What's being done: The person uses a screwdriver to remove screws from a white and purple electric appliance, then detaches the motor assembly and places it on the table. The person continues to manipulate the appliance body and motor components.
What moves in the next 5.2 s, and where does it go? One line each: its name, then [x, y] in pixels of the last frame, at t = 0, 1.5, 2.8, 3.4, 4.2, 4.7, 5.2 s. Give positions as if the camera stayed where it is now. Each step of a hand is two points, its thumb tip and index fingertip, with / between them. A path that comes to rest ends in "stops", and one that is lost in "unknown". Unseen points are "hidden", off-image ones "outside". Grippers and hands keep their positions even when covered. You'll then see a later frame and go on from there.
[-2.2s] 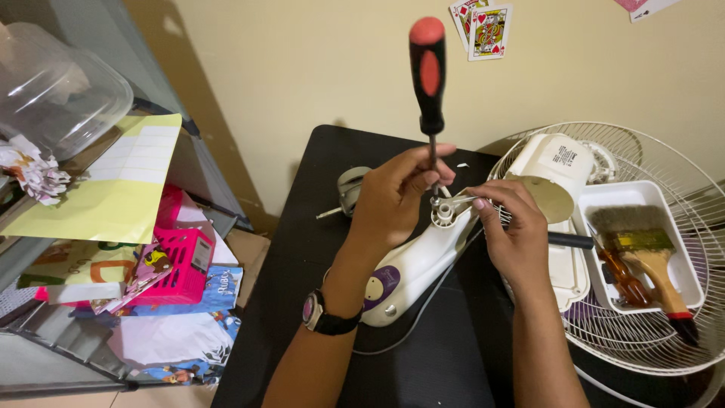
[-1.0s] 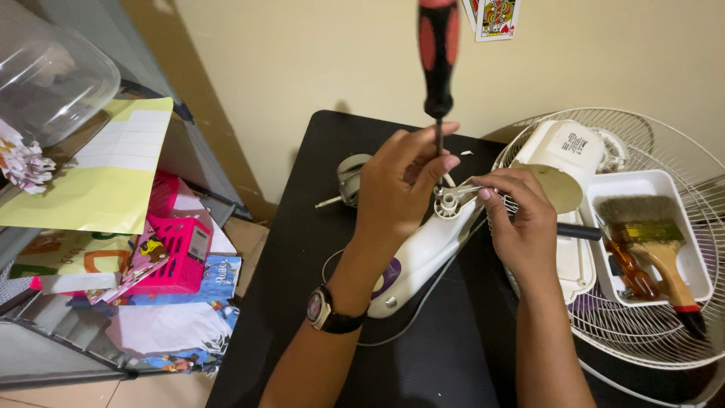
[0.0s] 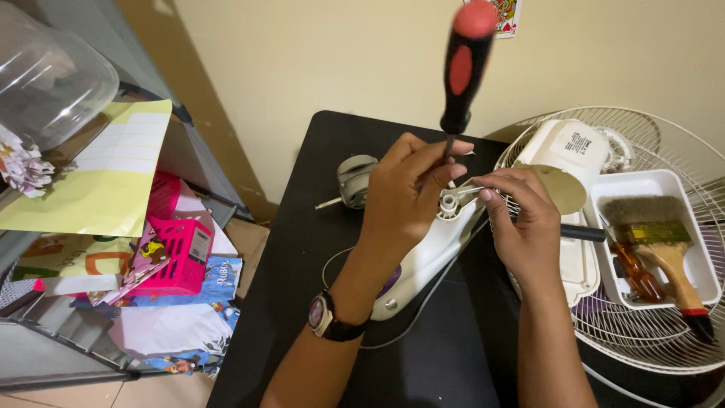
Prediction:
red and black screwdriver: [457, 113] [467, 106] [500, 132] [517, 187] [594, 214] [600, 230] [598, 226]
white and purple fan body: [426, 256] [422, 256] [427, 257] [429, 267] [426, 264] [425, 278] [394, 255]
left hand: [459, 165]/[465, 145] [452, 159]/[465, 141] [461, 165]/[468, 155] [455, 207]/[464, 203] [466, 223]/[448, 184] [465, 237]/[453, 208] [463, 217]/[452, 178]
right hand: [482, 192]/[478, 179] [483, 191]/[480, 179] [488, 201]/[485, 177] [548, 189]/[546, 163] [668, 219]/[648, 209] [674, 234]/[657, 222] [664, 237]/[675, 228]

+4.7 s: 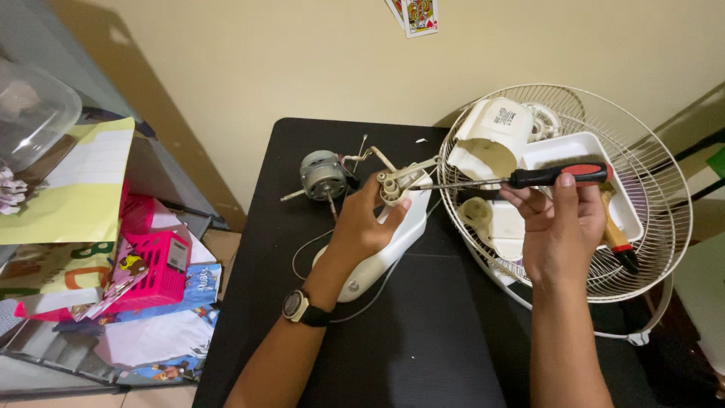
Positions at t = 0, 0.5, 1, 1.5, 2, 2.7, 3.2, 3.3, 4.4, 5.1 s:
red and black screwdriver: [515, 179] [517, 178] [548, 188] [558, 211] [539, 228] stops
white and purple fan body: [379, 244] [348, 225] [358, 217] [369, 215] [364, 216] [360, 209] [356, 209] [357, 207] stops
left hand: [409, 202]/[398, 180] [402, 183]/[390, 151] [427, 204]/[417, 168] [443, 224]/[443, 189] [446, 223]/[440, 188] [443, 215]/[447, 196] stops
right hand: [567, 172]/[557, 166] [564, 178]/[574, 170] [595, 192]/[615, 187] [607, 220]/[624, 213] [577, 236]/[600, 230] [580, 239]/[602, 236] [582, 238]/[603, 237] [580, 238]/[602, 236] [579, 237]/[602, 235] [576, 238]/[596, 235]

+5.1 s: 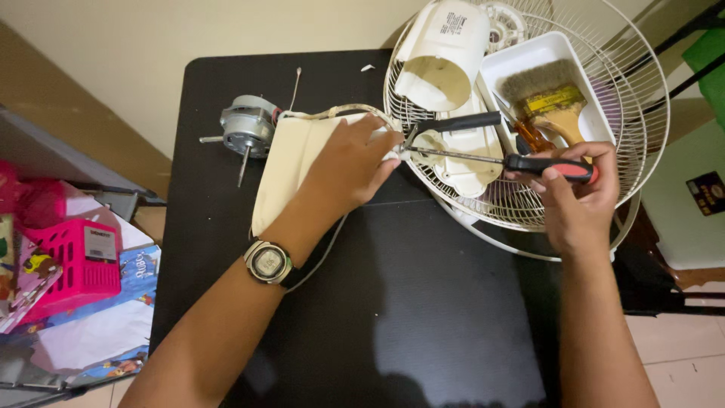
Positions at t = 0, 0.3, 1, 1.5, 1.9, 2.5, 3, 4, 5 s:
red and black screwdriver: [507, 162] [511, 162] [504, 168] [500, 171] [496, 173] [486, 181] [475, 186] [480, 190] [484, 182]
white and purple fan body: [299, 168] [297, 164] [300, 160] [297, 159] [298, 169] [294, 178] [289, 174] [278, 171] [273, 171]
left hand: [396, 164]/[398, 138] [394, 172]/[407, 132] [390, 167]/[407, 134] [390, 165]/[409, 131] [373, 170]/[395, 134] [366, 181]/[383, 155] [365, 190]/[371, 166] [366, 176]/[371, 154] [368, 172]/[370, 148]
right hand: [548, 168]/[570, 161] [546, 180]/[556, 158] [513, 185]/[520, 159] [513, 182]/[513, 177] [501, 194]/[516, 173] [487, 198]/[500, 179] [479, 201]/[490, 182] [485, 206]/[499, 183] [489, 200]/[501, 176]

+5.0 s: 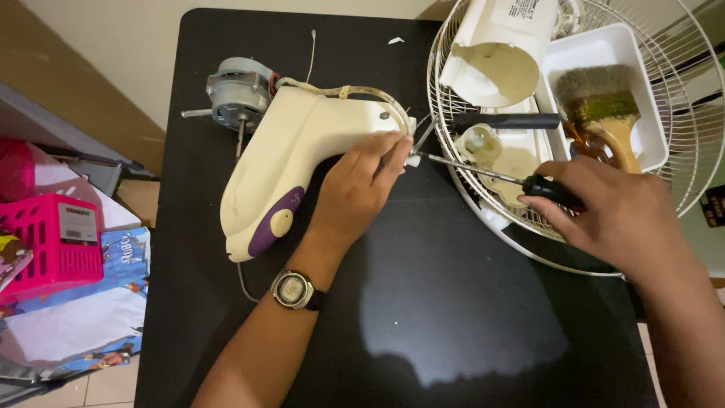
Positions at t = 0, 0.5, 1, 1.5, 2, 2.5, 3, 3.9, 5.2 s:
right hand: [531, 205]/[546, 179] [531, 207]/[546, 172] [524, 202]/[525, 191] [529, 196]/[552, 177] [513, 200]/[531, 185] [517, 192]/[531, 204] [530, 194]/[549, 170] [516, 202]/[533, 180] [540, 205]/[526, 178]

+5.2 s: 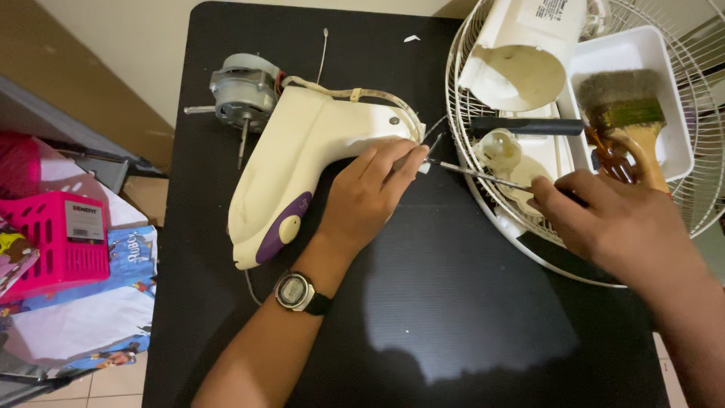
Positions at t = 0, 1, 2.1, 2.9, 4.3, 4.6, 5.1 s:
red and black screwdriver: [529, 189] [520, 191] [531, 194] [519, 193] [531, 164] [527, 149] [560, 217]
white and purple fan body: [294, 155] [292, 154] [294, 153] [292, 154] [310, 174] [310, 174] [304, 180]
left hand: [405, 169]/[420, 146] [405, 170]/[418, 147] [410, 171]/[422, 151] [406, 172]/[420, 152] [403, 175]/[424, 163] [414, 172]/[429, 154] [413, 166]/[407, 130]
right hand: [553, 212]/[539, 184] [548, 208]/[535, 185] [539, 208]/[535, 191] [536, 201]/[525, 206] [516, 179]/[528, 158] [504, 164]/[513, 140] [439, 148]/[440, 109]

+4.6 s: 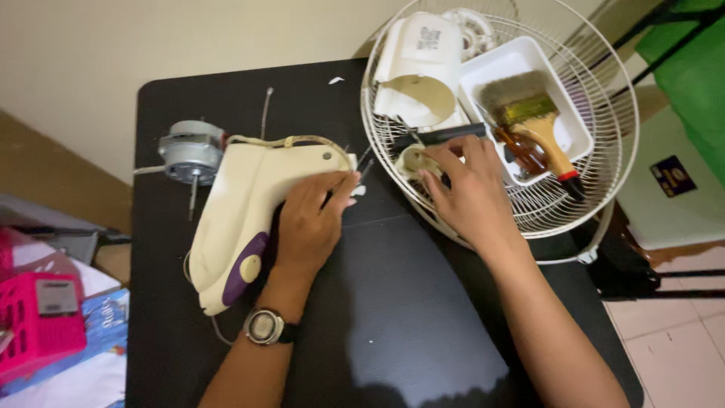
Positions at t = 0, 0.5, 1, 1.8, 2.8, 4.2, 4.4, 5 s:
red and black screwdriver: [431, 159] [470, 211] hidden hidden hidden hidden hidden hidden
white and purple fan body: [254, 210] [246, 216] [240, 215] [238, 210] [242, 211] stops
left hand: [349, 193]/[355, 176] [343, 188]/[326, 160] [339, 185]/[321, 159] [340, 185]/[326, 155] [349, 192]/[328, 165] [351, 192]/[332, 166] [352, 191]/[333, 166] [355, 194]/[337, 169]
right hand: [427, 174]/[428, 153] [363, 169]/[353, 138] [360, 131]/[339, 109] [375, 139]/[363, 116] [369, 142]/[332, 129] [376, 154]/[341, 123] [373, 157]/[338, 125] [365, 157]/[339, 132]

